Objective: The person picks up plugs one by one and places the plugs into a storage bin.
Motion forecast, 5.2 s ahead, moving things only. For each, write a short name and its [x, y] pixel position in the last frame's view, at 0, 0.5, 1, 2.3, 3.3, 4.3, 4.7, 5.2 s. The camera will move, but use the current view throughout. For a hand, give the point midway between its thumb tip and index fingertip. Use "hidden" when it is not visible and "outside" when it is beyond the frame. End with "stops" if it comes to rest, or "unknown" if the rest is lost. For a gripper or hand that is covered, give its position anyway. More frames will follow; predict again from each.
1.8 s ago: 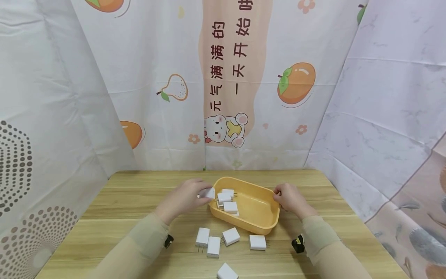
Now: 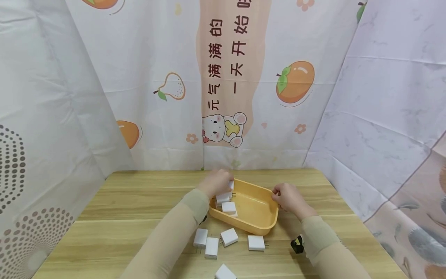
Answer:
left hand: [236, 188] [234, 188] [233, 186] [220, 183] [199, 186] [198, 190] [199, 194] [200, 199]

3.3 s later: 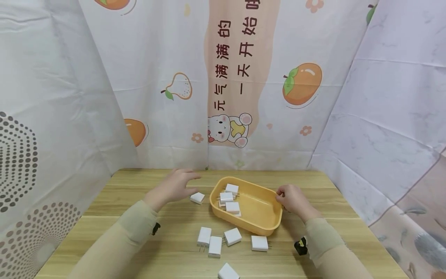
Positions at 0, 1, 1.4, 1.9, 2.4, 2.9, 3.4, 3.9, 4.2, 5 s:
left hand: [204, 185] [202, 189] [204, 194] [204, 199] [203, 198] [202, 200] [203, 201] [202, 202] [202, 202] [203, 192]

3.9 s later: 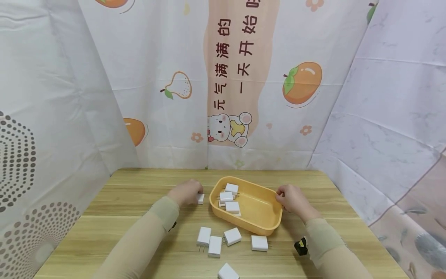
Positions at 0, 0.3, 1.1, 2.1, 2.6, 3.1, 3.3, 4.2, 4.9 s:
white charger plug: [200, 198] [200, 198] [200, 190] [205, 185] [220, 185] [235, 188] [240, 189] [244, 191] [245, 194]
left hand: [201, 202] [201, 202] [203, 191] [211, 187] [225, 189] [240, 190] [245, 192] [249, 194] [249, 198]

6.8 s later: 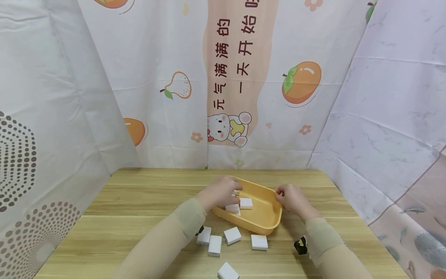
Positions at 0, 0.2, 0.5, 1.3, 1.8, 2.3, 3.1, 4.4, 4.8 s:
left hand: [245, 197] [243, 197] [237, 200] [218, 202] [214, 206] [214, 214] [211, 235] [204, 240] [206, 240]

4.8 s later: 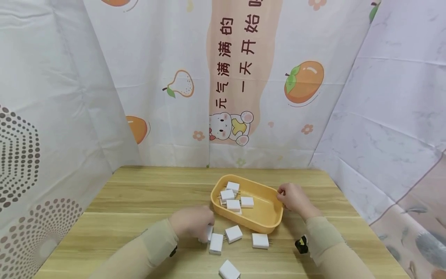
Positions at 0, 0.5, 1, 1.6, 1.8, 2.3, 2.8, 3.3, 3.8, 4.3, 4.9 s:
white charger plug: [208, 234] [209, 227] [210, 213] [211, 212] [214, 210] [228, 202] [241, 201] [249, 200] [249, 201] [250, 204] [250, 207]
left hand: [207, 238] [211, 232] [216, 216] [217, 215] [220, 213] [233, 207] [247, 204] [254, 204] [252, 205] [254, 208] [254, 212]

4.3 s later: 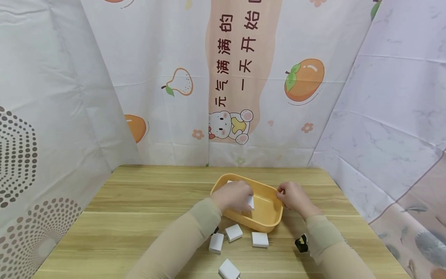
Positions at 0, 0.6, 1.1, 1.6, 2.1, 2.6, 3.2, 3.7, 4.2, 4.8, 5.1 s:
white charger plug: [249, 203] [250, 206] [249, 213] stops
left hand: [254, 207] [253, 211] [252, 208] [251, 209] [249, 208] [241, 211] [225, 215] [217, 215] [220, 226] [219, 244] [220, 248]

